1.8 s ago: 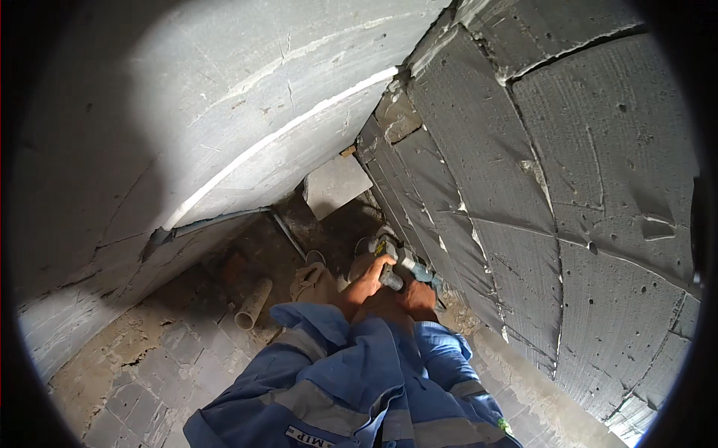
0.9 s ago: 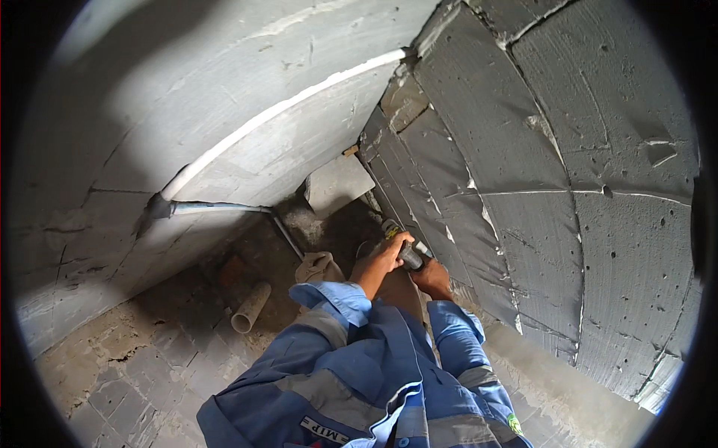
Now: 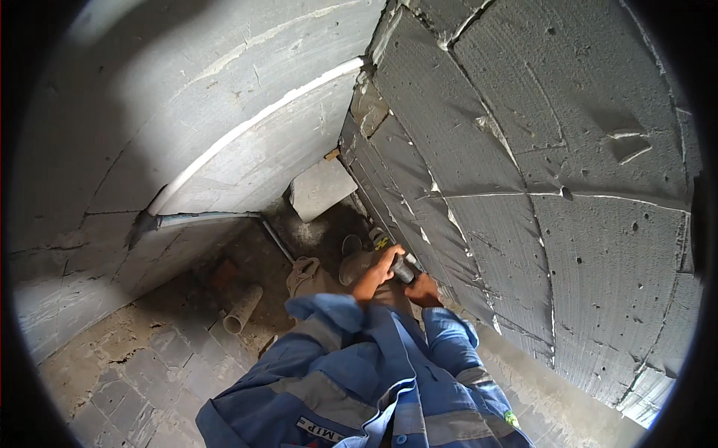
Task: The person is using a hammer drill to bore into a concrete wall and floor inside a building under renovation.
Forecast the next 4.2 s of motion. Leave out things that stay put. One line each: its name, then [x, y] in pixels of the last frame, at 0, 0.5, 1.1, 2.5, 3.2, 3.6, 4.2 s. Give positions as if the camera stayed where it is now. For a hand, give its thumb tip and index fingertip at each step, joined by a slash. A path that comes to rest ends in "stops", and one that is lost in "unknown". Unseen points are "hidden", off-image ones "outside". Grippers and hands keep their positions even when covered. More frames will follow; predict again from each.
corded hammer drill: [393, 256] [389, 278] [392, 275] [384, 262] [370, 235] [376, 229] [382, 219]
left hand: [400, 277]/[402, 257] [384, 273]/[389, 274] [391, 275]/[394, 277] [380, 271]/[385, 267] [363, 247]/[363, 227] [382, 236]/[384, 222] [386, 236]/[387, 213]
right hand: [404, 286]/[406, 264] [390, 315]/[398, 292] [397, 311]/[399, 286] [391, 304]/[395, 280] [366, 259]/[374, 237] [386, 250]/[386, 228] [387, 242]/[391, 229]

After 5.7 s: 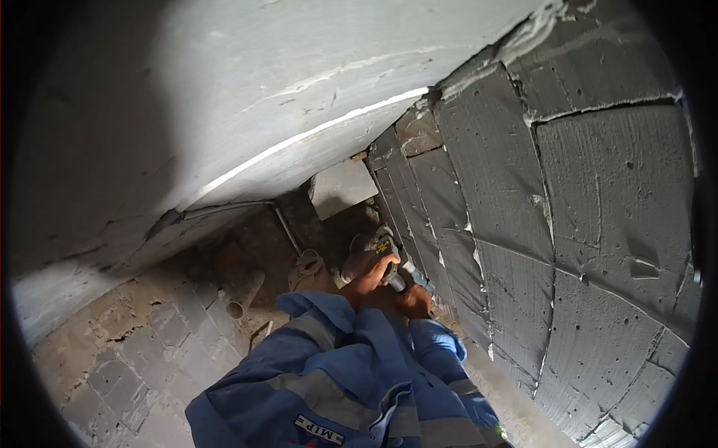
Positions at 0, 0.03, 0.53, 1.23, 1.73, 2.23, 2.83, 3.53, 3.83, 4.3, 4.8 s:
corded hammer drill: [394, 261] [394, 261] [393, 261] [387, 261] [393, 268] [388, 263] [389, 270] [389, 273] [394, 291] [392, 324] [380, 341]
left hand: [389, 277]/[396, 265] [389, 280]/[397, 265] [390, 274]/[396, 261] [372, 273]/[379, 253] [381, 287]/[388, 268] [380, 264]/[382, 260] [380, 265]/[378, 265] [383, 271]/[377, 277] [317, 269]/[314, 260] [240, 285]/[244, 274] [298, 249]/[292, 241]
right hand: [394, 293]/[402, 273] [394, 292]/[402, 272] [396, 286]/[404, 266] [384, 282]/[387, 268] [390, 302]/[395, 278] [386, 296]/[390, 272] [377, 300]/[389, 288] [388, 310]/[392, 285] [396, 322]/[409, 308] [380, 338]/[389, 333] [377, 373]/[383, 365]

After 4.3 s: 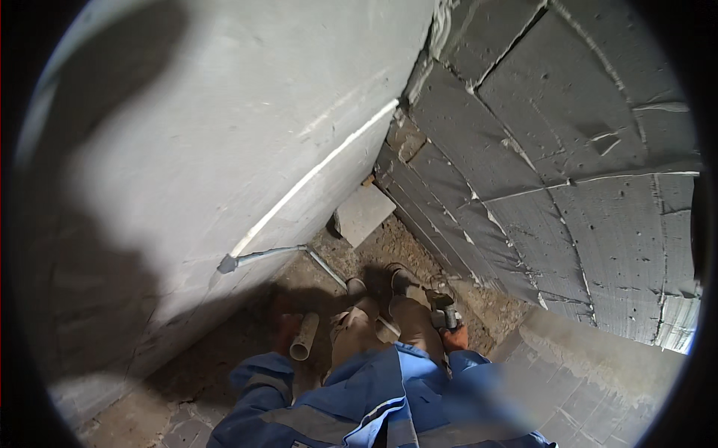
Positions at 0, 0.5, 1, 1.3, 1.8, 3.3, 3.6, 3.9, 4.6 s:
corded hammer drill: [444, 311] [440, 332] [484, 364] [454, 367] [448, 357] [439, 314] [422, 287] [399, 263] [402, 235]
broken white tile slab: [362, 213] [362, 213] [372, 201] [354, 226] [343, 257] [335, 253] stops
left hand: [294, 325]/[294, 314] [337, 275]/[330, 270] [369, 220]/[364, 220] [347, 251]/[337, 251] [338, 277]/[328, 281] [430, 322]/[434, 308] [427, 283]/[425, 285] [396, 269]/[395, 263] [392, 230]/[395, 233]
right hand: [438, 327]/[445, 321] [447, 362]/[449, 353] [478, 409]/[481, 405] [457, 410]/[459, 407] [454, 399]/[454, 395] [443, 340]/[440, 319] [437, 318]/[432, 296] [408, 297]/[406, 275] [403, 257]/[404, 244]

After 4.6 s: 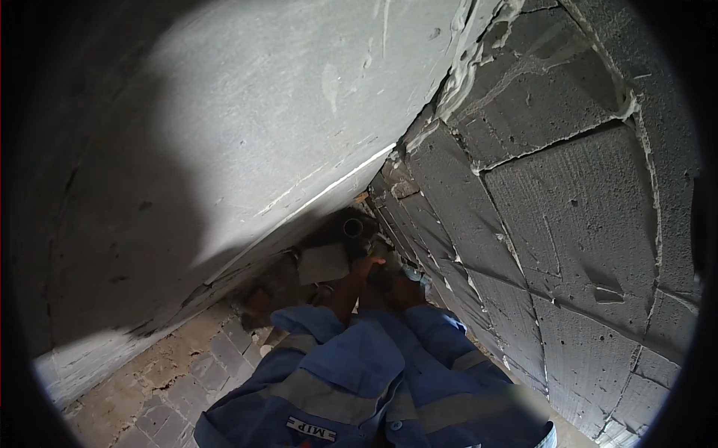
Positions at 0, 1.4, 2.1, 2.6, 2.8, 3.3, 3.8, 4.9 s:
corded hammer drill: [388, 267] [392, 285] [394, 272] [391, 265] [387, 257] [396, 280] [400, 273] [386, 276]
left hand: [380, 260]/[383, 262] [386, 306]/[394, 284] [393, 278]/[391, 276] [394, 264]/[397, 260] [388, 260]/[390, 252] [395, 287]/[397, 278] [401, 291]/[407, 276] [382, 274]/[380, 275]
right hand: [383, 291]/[388, 277] [392, 319]/[397, 295] [393, 297]/[397, 275] [388, 282]/[392, 268] [382, 270]/[389, 255] [391, 304]/[398, 289] [399, 303]/[405, 284] [383, 303]/[386, 286]

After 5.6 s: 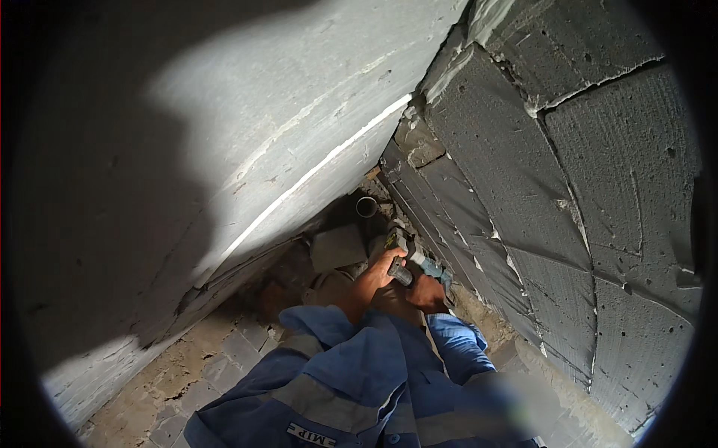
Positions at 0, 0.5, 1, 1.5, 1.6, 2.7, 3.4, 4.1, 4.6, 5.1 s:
corded hammer drill: [407, 256] [402, 250] [410, 255] [408, 240] [407, 237] [400, 231] [402, 214] [406, 198] [400, 248] [394, 230]
left hand: [405, 253]/[401, 254] [394, 259]/[397, 251] [410, 253]/[410, 251] [410, 240]/[408, 239] [405, 233]/[403, 233] [406, 237]/[402, 223] [405, 201]/[400, 199] [412, 192]/[408, 187] [395, 248]/[394, 250] [392, 226]/[392, 227]
right hand: [406, 290]/[409, 269] [404, 278]/[405, 267] [414, 286]/[416, 261] [412, 275]/[418, 248] [410, 270]/[414, 242] [413, 268]/[414, 239] [407, 238]/[407, 218] [405, 221]/[409, 201] [407, 287]/[406, 260] [398, 257]/[401, 242]

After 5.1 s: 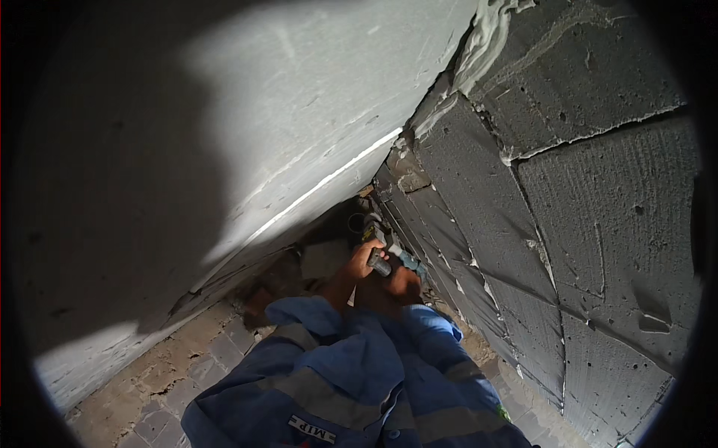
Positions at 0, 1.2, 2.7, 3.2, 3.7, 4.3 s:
corded hammer drill: [381, 249] [383, 260] [383, 250] [376, 237] [367, 243] [373, 223]
left hand: [380, 245]/[380, 246] [375, 262]/[375, 263] [397, 255]/[392, 255] [391, 247]/[378, 237] [383, 253]/[356, 230] [402, 232]/[383, 218]
right hand: [384, 275]/[388, 261] [383, 288]/[384, 276] [382, 295]/[384, 282] [357, 272]/[360, 264] [344, 276]/[353, 262] [360, 256]/[373, 244]

